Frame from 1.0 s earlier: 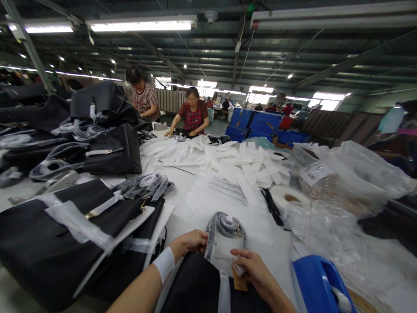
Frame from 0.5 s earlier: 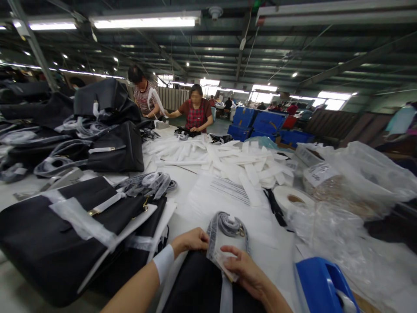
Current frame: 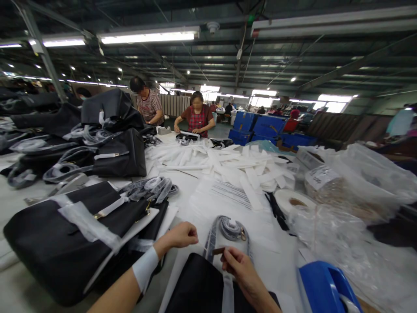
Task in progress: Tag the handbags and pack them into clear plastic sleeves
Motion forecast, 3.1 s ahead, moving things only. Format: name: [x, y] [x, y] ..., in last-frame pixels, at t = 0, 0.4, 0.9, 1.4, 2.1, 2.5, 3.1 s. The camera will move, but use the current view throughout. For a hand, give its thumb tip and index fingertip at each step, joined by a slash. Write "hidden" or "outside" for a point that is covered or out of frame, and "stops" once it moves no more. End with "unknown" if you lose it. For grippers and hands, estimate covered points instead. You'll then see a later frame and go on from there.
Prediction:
brown paper hang tag: [220, 251] [221, 252] [214, 256] [216, 257] [211, 251] [215, 243] [221, 242]
left hand: [195, 241]/[196, 242] [208, 235]/[207, 238] [211, 232]/[207, 237] [211, 240]/[208, 243] [200, 231]/[200, 231] [209, 235]/[209, 227] [207, 230]/[204, 226]
right hand: [224, 252]/[219, 250] [218, 234]/[215, 243] [209, 237]/[207, 240] [212, 237]/[211, 239] [215, 240]/[214, 245] [219, 235]/[215, 236] [226, 233]/[222, 233]

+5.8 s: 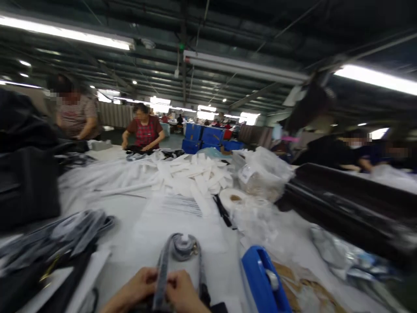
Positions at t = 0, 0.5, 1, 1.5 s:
brown paper hang tag: [199, 306] [184, 294] [169, 282] [166, 267]

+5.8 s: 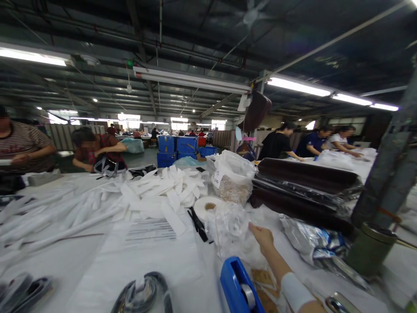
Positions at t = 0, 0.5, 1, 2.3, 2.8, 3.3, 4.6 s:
black handbag with wrapped straps: [142, 300] [142, 300] hidden outside outside stops
small clear plastic pouch: [244, 229] [195, 291] outside outside outside hidden hidden
right hand: [249, 220]/[249, 227] [202, 289]/[203, 291] outside outside unknown

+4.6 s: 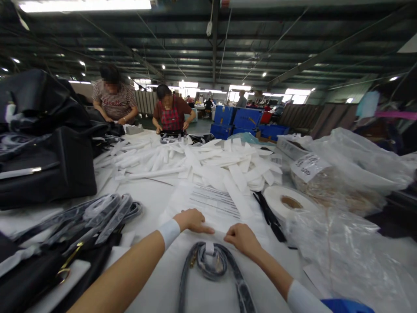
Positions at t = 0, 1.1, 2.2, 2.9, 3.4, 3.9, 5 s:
large clear plastic sleeve with printed text: [212, 211] [214, 206] [217, 204] [214, 209] [216, 215] [219, 234] [225, 257]
left hand: [215, 228]/[205, 222] [218, 224]/[211, 218] [184, 217]/[184, 210] [190, 245]/[190, 235] [177, 232]/[179, 236] [164, 263]/[164, 249] [143, 299]/[143, 283]
right hand: [227, 233]/[228, 236] [223, 229]/[227, 226] [250, 224]/[253, 227] [237, 254]/[242, 259] [255, 248]/[259, 265] [294, 312]/[289, 301] outside

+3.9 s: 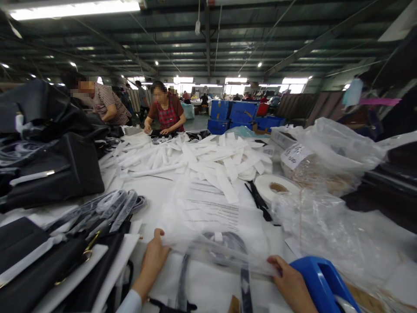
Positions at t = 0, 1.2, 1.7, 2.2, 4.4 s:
large clear plastic sleeve with printed text: [212, 219] [215, 234] [212, 258] [212, 254] [215, 267]
left hand: [167, 246]/[167, 235] [152, 270]/[151, 259] [136, 303]/[132, 307] [149, 285]/[159, 290] outside
right hand: [273, 274]/[270, 267] [300, 304]/[293, 289] unknown

